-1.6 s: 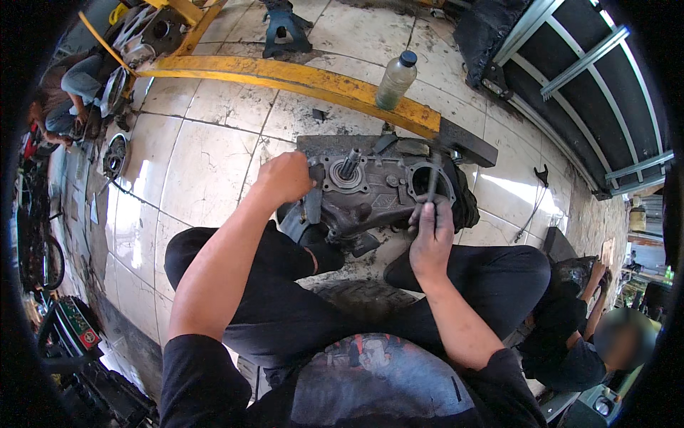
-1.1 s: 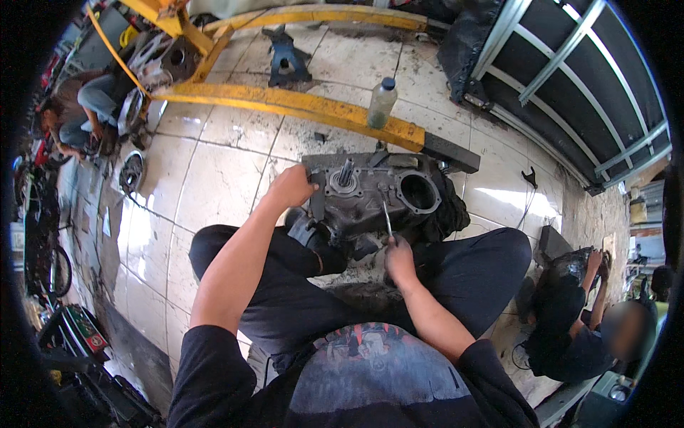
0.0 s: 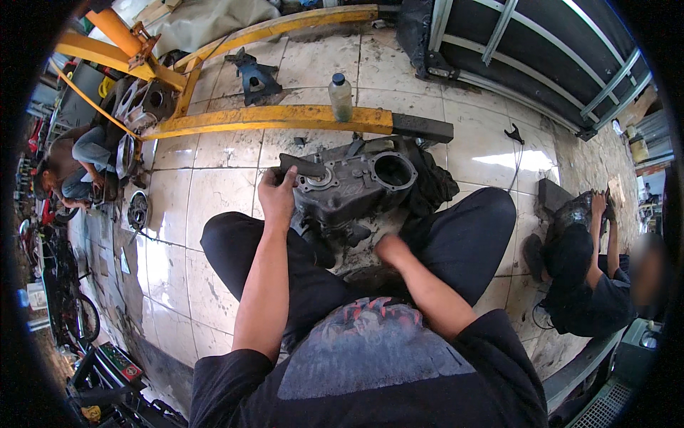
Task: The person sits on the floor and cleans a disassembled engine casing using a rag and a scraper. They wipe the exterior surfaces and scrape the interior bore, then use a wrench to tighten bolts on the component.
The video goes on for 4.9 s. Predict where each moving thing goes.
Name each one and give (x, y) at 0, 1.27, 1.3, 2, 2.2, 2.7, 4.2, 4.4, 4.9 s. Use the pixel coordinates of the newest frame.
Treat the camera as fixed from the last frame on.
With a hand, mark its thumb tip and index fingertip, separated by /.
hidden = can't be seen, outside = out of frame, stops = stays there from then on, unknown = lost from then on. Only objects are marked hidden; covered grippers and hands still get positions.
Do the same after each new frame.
slim metal wrench: hidden (403, 180) (397, 188) (376, 218) (373, 213) (372, 213) (372, 204) (366, 189) (403, 170)
flat dark rectangular scraper: (302, 166) (307, 165) (308, 163) (329, 158) (332, 157) (331, 161) (304, 165) (305, 164) (302, 175)
left hand: (294, 168)/(293, 174) (301, 166)/(297, 171) (302, 166)/(298, 170) (323, 161)/(316, 165) (327, 160)/(319, 164) (327, 164)/(318, 167) (301, 167)/(298, 170) (300, 167)/(296, 169) (300, 177)/(294, 180)
right hand: (378, 252)/(381, 251) (407, 199)/(409, 198) (404, 207)/(406, 204) (387, 234)/(391, 206) (387, 228)/(390, 198) (385, 232)/(386, 211) (378, 212)/(381, 205) (375, 207)/(381, 198) (405, 165)/(400, 165)

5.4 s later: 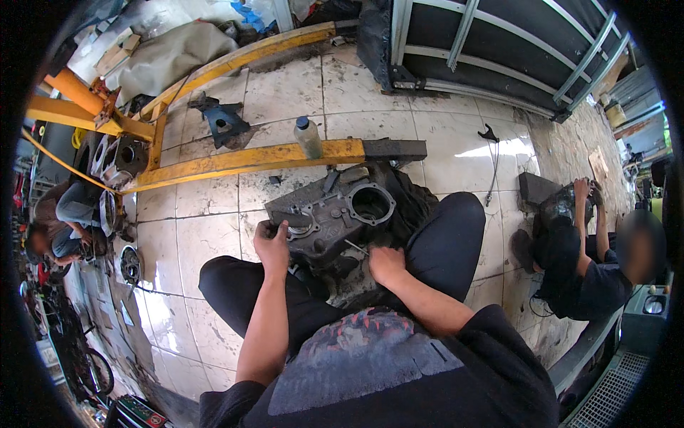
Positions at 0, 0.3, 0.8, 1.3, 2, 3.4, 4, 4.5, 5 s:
slim metal wrench: (358, 248) (361, 221) (348, 241) (378, 152) (388, 184) hidden hidden hidden hidden
flat dark rectangular scraper: (291, 218) (295, 218) (297, 220) (298, 184) (320, 216) hidden hidden (325, 228) (321, 231)
left hand: (286, 222)/(282, 226) (291, 221)/(285, 224) (291, 221)/(287, 224) (292, 184)/(281, 177) (315, 221)/(314, 206) (310, 237)/(313, 228) stops
right hand: (375, 260)/(373, 250) (361, 241)/(363, 234) (354, 258)/(359, 250) (382, 172)/(391, 164) (387, 184)/(389, 180) (382, 199)/(383, 201) (381, 201)/(382, 201) (373, 205)/(372, 204) (372, 203)/(372, 204)

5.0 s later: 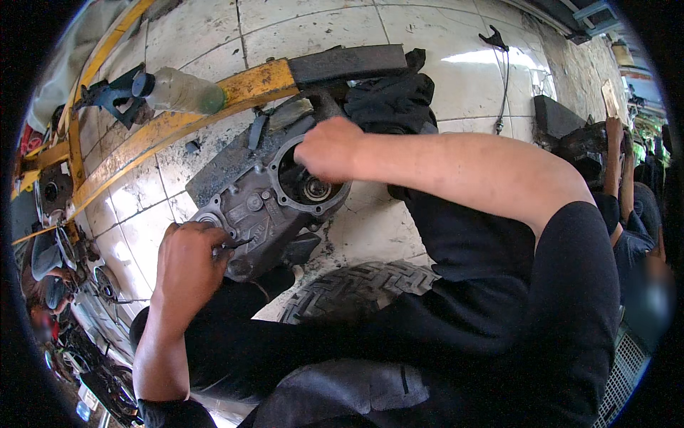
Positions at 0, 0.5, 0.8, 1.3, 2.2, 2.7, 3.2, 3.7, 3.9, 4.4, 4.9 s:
slim metal wrench: hidden hidden hidden (299, 178) (291, 170) (296, 169) (300, 168) (296, 165) (296, 168) (303, 175) (310, 183)
flat dark rectangular scraper: (235, 244) (235, 243) (236, 242) (233, 243) (237, 239) (237, 235) (239, 230) (254, 226) (243, 232) stops
left hand: (226, 255)/(223, 245) (224, 255)/(221, 245) (226, 252)/(222, 244) (224, 253)/(220, 247) (226, 251)/(220, 240) (226, 246)/(220, 236) (233, 244)/(226, 232) (234, 240)/(234, 230) (232, 244)/(230, 236) (235, 242)/(233, 232) (236, 242)/(233, 230)
right hand: (317, 163)/(319, 161) (317, 159)/(320, 157) (320, 157)/(323, 157) (318, 172)/(317, 167) (316, 165)/(307, 162) (305, 164)/(304, 160) (323, 170)/(321, 164) (326, 165)/(323, 163) (328, 168)/(326, 165) (339, 183)/(336, 180) (333, 180)/(332, 178)

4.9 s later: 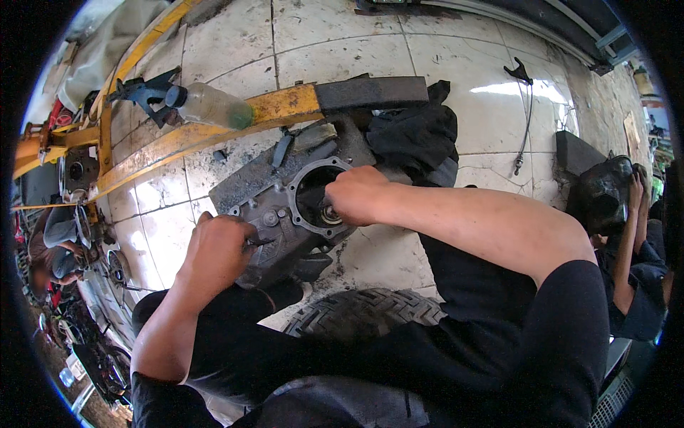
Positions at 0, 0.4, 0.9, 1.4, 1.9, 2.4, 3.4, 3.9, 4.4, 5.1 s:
slim metal wrench: (326, 205) hidden hidden hidden (317, 189) hidden hidden hidden hidden hidden
right hand: (348, 205)/(348, 203) (339, 192)/(343, 189) (346, 213)/(346, 208) (349, 205)/(347, 201) (345, 190)/(343, 183) (324, 194)/(327, 192) (337, 206)/(339, 205) (332, 198)/(333, 197) (333, 198)/(335, 197) (332, 193)/(331, 192)

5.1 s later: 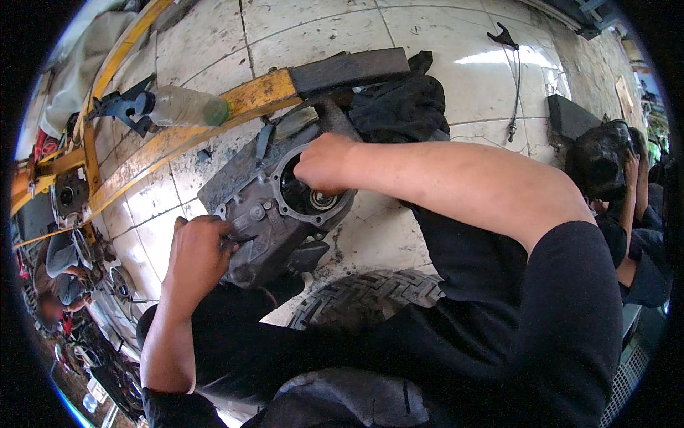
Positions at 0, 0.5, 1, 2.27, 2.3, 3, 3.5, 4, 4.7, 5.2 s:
right hand: (319, 179)/(319, 178) (316, 175)/(317, 174) (322, 182)/(322, 178) (327, 181)/(328, 179) (327, 183)/(328, 181) (322, 172)/(324, 171) (327, 170)/(330, 169) (323, 184)/(326, 182) stops

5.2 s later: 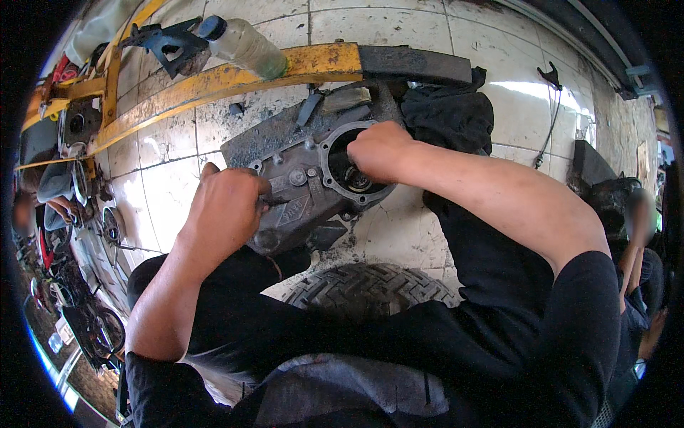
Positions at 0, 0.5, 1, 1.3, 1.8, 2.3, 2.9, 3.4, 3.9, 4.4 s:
slim metal wrench: (351, 171) (340, 153) (345, 149) (360, 162) (426, 128) (425, 139) (352, 95) (434, 107) (419, 50) (443, 65)
flat dark rectangular scraper: (275, 202) (274, 203) (275, 198) (275, 188) (184, 184) (168, 195) (238, 175) (376, 116) (402, 64) (418, 67)
left hand: (260, 208)/(261, 197) (260, 209)/(260, 198) (261, 204)/(261, 192) (263, 196)/(261, 187) (171, 197)/(169, 186) (161, 208)/(158, 196) (220, 174)/(220, 157) (253, 232)/(226, 182) (208, 202)/(191, 180) (193, 156)/(186, 144)
right hand: (369, 162)/(371, 161) (363, 150)/(366, 150) (373, 153)/(373, 152) (381, 165)/(378, 165) (467, 135)/(461, 125) (460, 163)/(459, 150) (342, 142)/(399, 118) (396, 142)/(419, 129) (419, 74)/(432, 63) (451, 79)/(456, 76)

